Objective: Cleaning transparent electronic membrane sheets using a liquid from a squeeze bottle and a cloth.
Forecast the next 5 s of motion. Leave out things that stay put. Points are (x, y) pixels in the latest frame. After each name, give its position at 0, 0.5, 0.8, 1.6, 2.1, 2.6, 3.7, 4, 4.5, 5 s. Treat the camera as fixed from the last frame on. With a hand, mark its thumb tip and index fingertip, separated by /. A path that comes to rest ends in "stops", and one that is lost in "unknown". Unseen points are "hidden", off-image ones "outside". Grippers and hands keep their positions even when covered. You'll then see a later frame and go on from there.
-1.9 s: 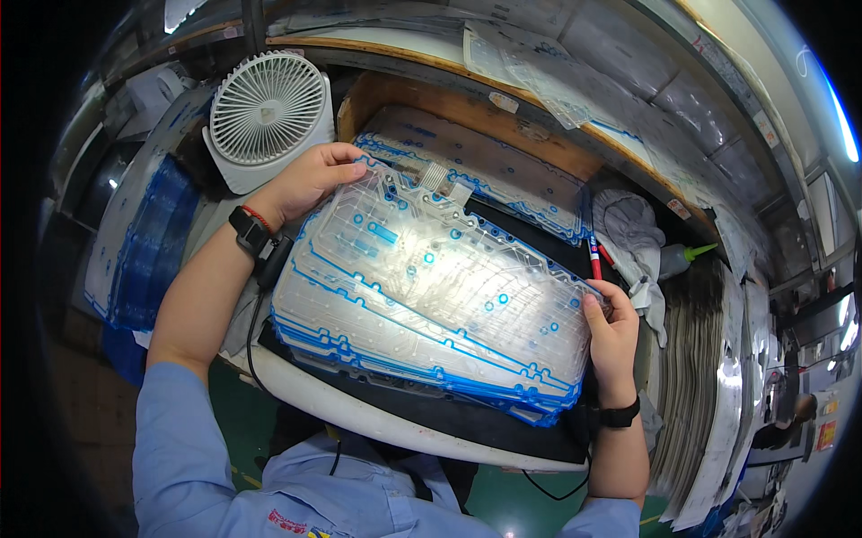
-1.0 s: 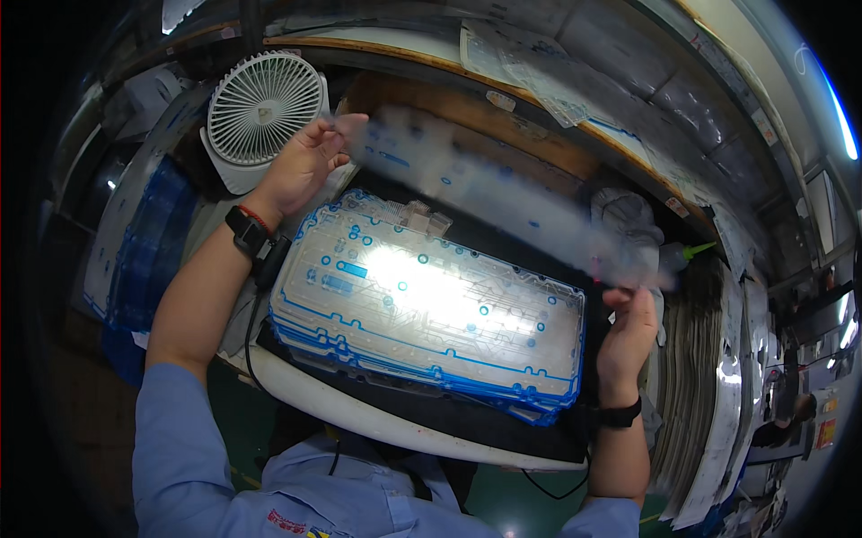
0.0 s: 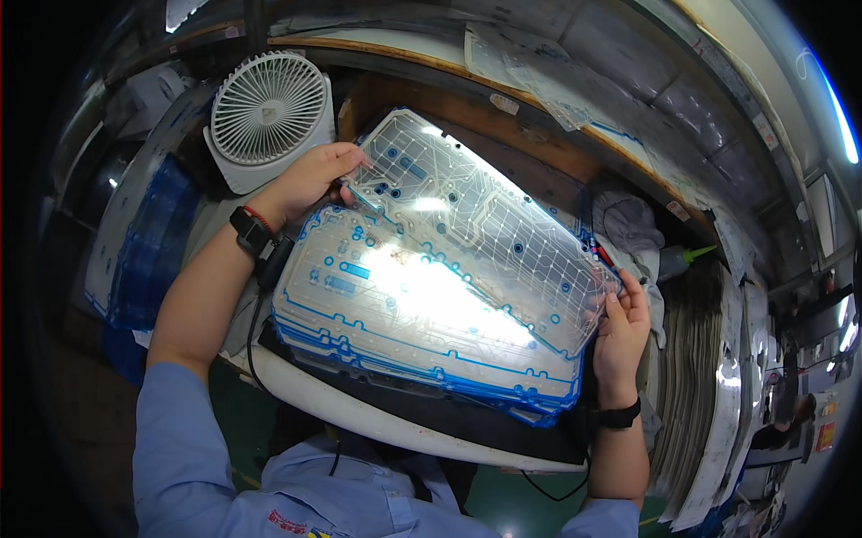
transparent membrane sheet with blue edging: (478, 229) (459, 275) (456, 274) (453, 274) (474, 172) (474, 172) hidden hidden hidden hidden
transparent membrane sheet with blue edging: (431, 299) (431, 299) (431, 299) (431, 299) (431, 299) (438, 272) (465, 235) (477, 236) (471, 172) (473, 171)
left hand: (359, 151)/(368, 170) (369, 171)/(373, 188) (372, 176)/(377, 192) (372, 173)/(380, 186) (344, 130)/(360, 131) (355, 141)/(371, 156) (351, 143)/(366, 136) (358, 152)/(372, 157) (341, 132)/(357, 135) (346, 137)/(363, 148)
right hand: (613, 294)/(619, 271) (571, 318)/(583, 279) (517, 370)/(521, 317) (583, 487)/(557, 466) (605, 302)/(597, 284) (608, 291)/(602, 285) (621, 292)/(619, 279) (613, 295)/(623, 268) (607, 293)/(616, 265) (581, 310)/(582, 295)

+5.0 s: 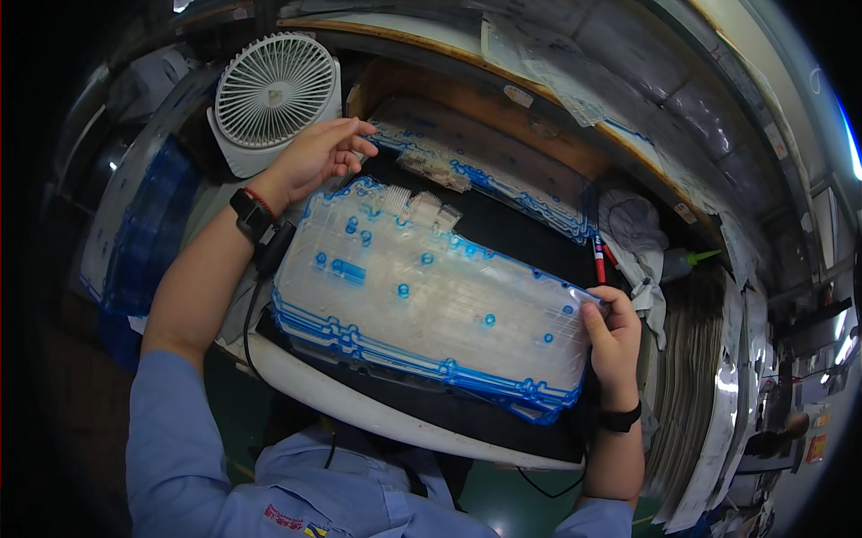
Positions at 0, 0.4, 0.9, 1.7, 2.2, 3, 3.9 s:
transparent membrane sheet with blue edging: (438, 285) (454, 266) (451, 265) (474, 233) (482, 232) (486, 218) (488, 217)
left hand: (354, 122)/(371, 134) (372, 156)/(383, 157) (367, 139)/(384, 143) (369, 144)/(376, 154) (365, 142)/(372, 155) (354, 126)/(368, 122) (361, 138)/(373, 132)
right hand: (585, 308)/(587, 293) (597, 296)/(598, 280) (600, 295)/(602, 279) (629, 288)/(618, 277) (636, 290)/(619, 281) (630, 295)/(631, 280) (620, 293)/(633, 271)

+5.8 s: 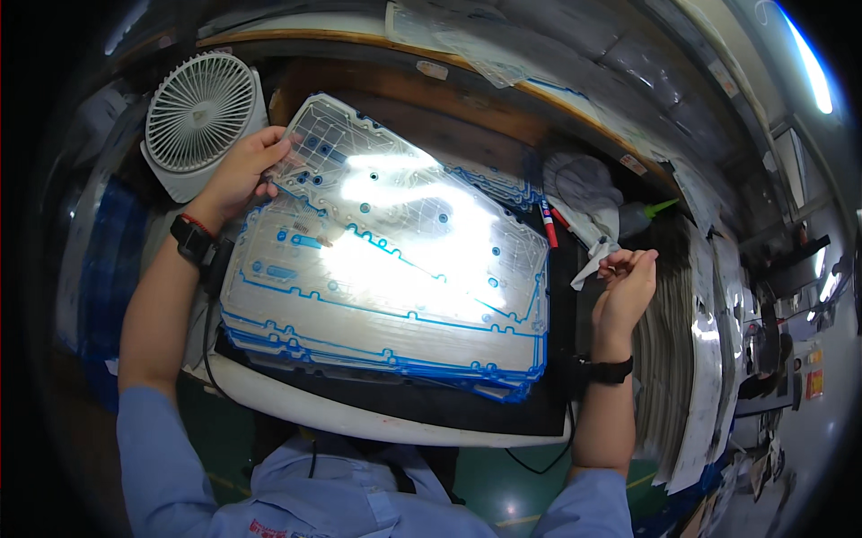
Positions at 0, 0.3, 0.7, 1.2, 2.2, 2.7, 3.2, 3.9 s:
white wiping cloth: (595, 258) (595, 259) (612, 255) (614, 257) (620, 256) (638, 237) (635, 232) (660, 261)
right hand: (647, 250)/(622, 252) (609, 245)/(624, 237) (635, 247)/(632, 250) (642, 242)/(625, 259) (665, 243)/(646, 243) (673, 219)/(679, 204) (663, 200)/(681, 195) (702, 241)/(704, 239)

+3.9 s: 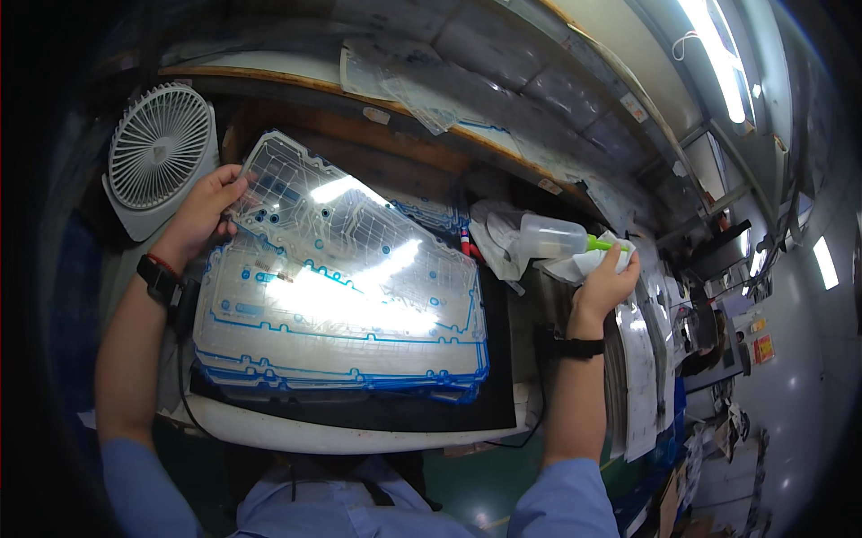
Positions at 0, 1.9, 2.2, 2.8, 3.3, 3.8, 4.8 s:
transparent membrane sheet with blue edging: (354, 242) (334, 300) (325, 307) (320, 314) (318, 313) (320, 310) (305, 296)
white wiping cloth: (579, 265) (538, 279) (413, 337) (406, 331) (411, 343) (427, 355) (406, 334)
squeeze bottle with green nozzle: (555, 238) (517, 292) stops
left hand: (244, 178)/(256, 181) (246, 200)/(253, 211) (243, 199)/(253, 208) (242, 201)/(251, 210) (244, 201)/(253, 209) (242, 196)/(249, 205) (222, 181)/(231, 191)
right hand: (616, 244)/(618, 242) (559, 285)/(563, 262) (431, 360)/(417, 336) (414, 354)/(407, 335) (422, 369)/(414, 349) (445, 380)/(429, 358) (417, 354)/(414, 342)

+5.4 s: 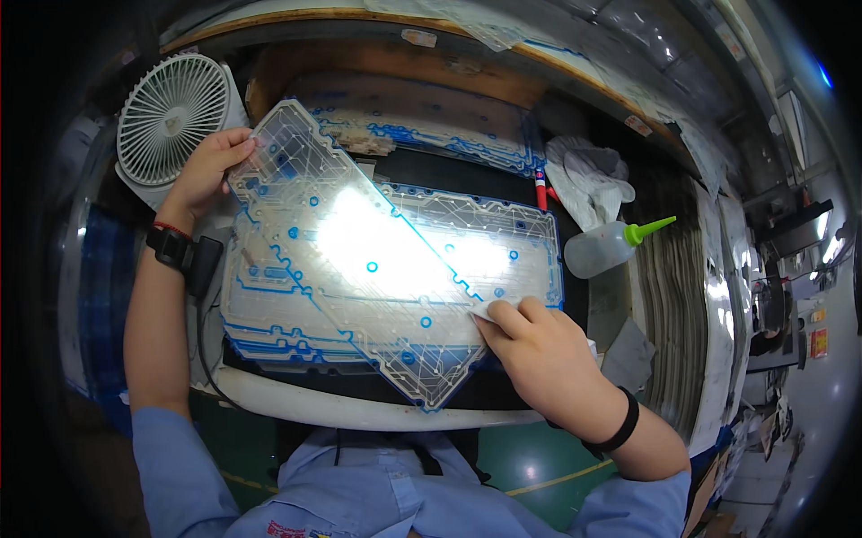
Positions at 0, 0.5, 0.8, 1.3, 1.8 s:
white wiping cloth: (481, 311) (473, 292) (406, 215) (497, 303) (483, 317)
right hand: (497, 345)/(487, 321) (489, 324)/(483, 307) (424, 255)/(417, 237) (511, 341)/(500, 314) (504, 357)/(486, 324)

